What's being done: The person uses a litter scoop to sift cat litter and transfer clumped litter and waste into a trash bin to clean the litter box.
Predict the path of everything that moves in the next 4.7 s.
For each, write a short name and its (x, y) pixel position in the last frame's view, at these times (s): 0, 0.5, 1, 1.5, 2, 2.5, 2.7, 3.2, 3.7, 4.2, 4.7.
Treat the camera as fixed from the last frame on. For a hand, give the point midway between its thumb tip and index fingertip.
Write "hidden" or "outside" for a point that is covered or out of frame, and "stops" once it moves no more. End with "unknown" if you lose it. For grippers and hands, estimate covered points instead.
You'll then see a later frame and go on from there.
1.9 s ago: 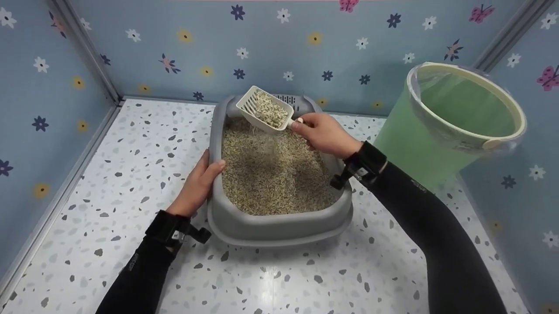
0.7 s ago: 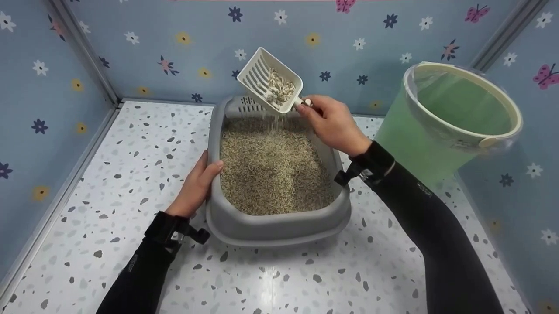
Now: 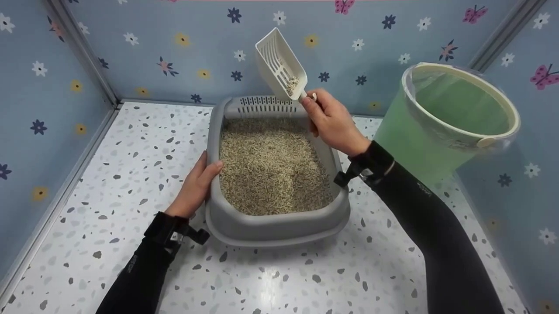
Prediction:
white slotted litter scoop: (285, 70) (281, 120) (288, 150) (284, 142) (284, 128) (327, 98) (362, 85) (433, 69) (452, 76) (448, 88) (448, 73)
right hand: (295, 100) (303, 124) (308, 144) (310, 140) (310, 133) (352, 113) (383, 106) (441, 93) (462, 100) (475, 110) (466, 99)

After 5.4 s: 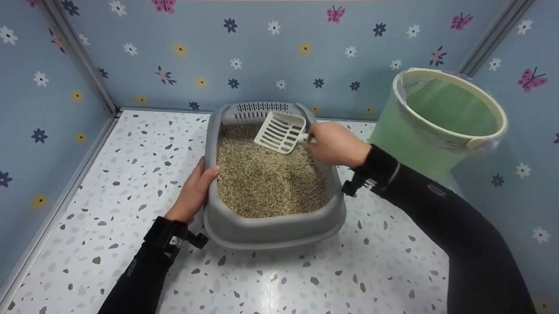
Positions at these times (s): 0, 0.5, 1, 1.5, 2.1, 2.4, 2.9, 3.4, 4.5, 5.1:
white slotted litter scoop: (284, 133) (264, 159) (272, 164) stops
gray plastic litter box: (273, 175) (273, 175) (273, 175) (273, 175) (272, 176) (266, 174) (263, 174) (253, 172) (254, 169) (257, 164)
left hand: (204, 154) (207, 153) (208, 153) (205, 162) (215, 187) (204, 177) (195, 179) (167, 152) (173, 170) (168, 165)
right hand: (300, 143) (281, 164) (285, 141) (314, 133) (311, 142) (313, 149) (316, 140) (318, 161) (339, 159) (338, 165)

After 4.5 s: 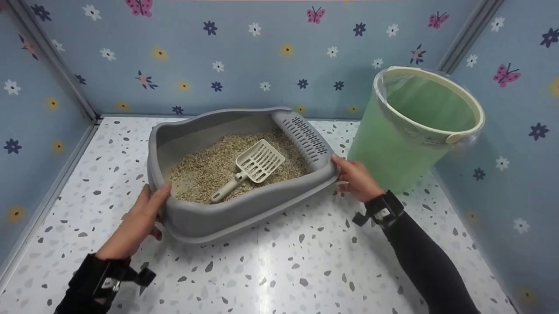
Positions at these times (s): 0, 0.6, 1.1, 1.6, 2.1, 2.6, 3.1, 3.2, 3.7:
left hand: (155, 177) (149, 172) (154, 184) (152, 160) (189, 177) (177, 169) (191, 179) (189, 177) unknown
right hand: (325, 159) (324, 165) (319, 160) (312, 190) (319, 169) (318, 185) (315, 164) (315, 167) unknown

